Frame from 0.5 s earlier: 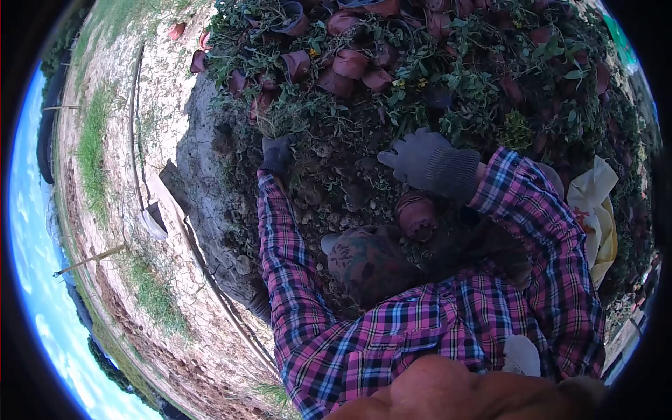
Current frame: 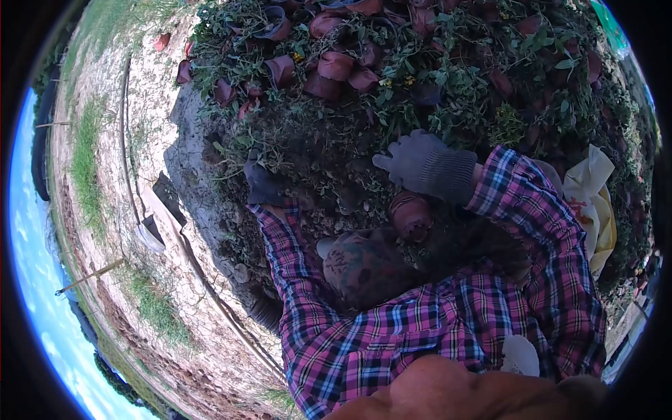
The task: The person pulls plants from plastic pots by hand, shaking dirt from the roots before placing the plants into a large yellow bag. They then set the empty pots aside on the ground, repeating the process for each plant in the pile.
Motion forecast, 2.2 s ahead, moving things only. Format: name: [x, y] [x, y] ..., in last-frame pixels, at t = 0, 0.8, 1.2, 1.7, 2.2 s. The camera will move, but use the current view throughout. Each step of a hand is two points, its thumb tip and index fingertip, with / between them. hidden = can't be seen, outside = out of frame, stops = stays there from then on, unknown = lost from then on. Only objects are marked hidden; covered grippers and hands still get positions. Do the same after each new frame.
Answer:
bunch of leafy green plants: [250, 154] [313, 103] [254, 159] [254, 181] [354, 86]
crumpled red-brown plastic pot: [322, 87] [322, 87] [312, 161] [322, 171] [322, 171]
left hand: [279, 155]/[270, 136] [336, 123]/[321, 114] [276, 174]/[267, 172] [265, 187]/[265, 180] [354, 115]/[342, 98]
right hand: [399, 177]/[385, 160] [412, 169]/[399, 152] [401, 180]/[388, 164] [388, 181]/[377, 166] [364, 146]/[340, 105]

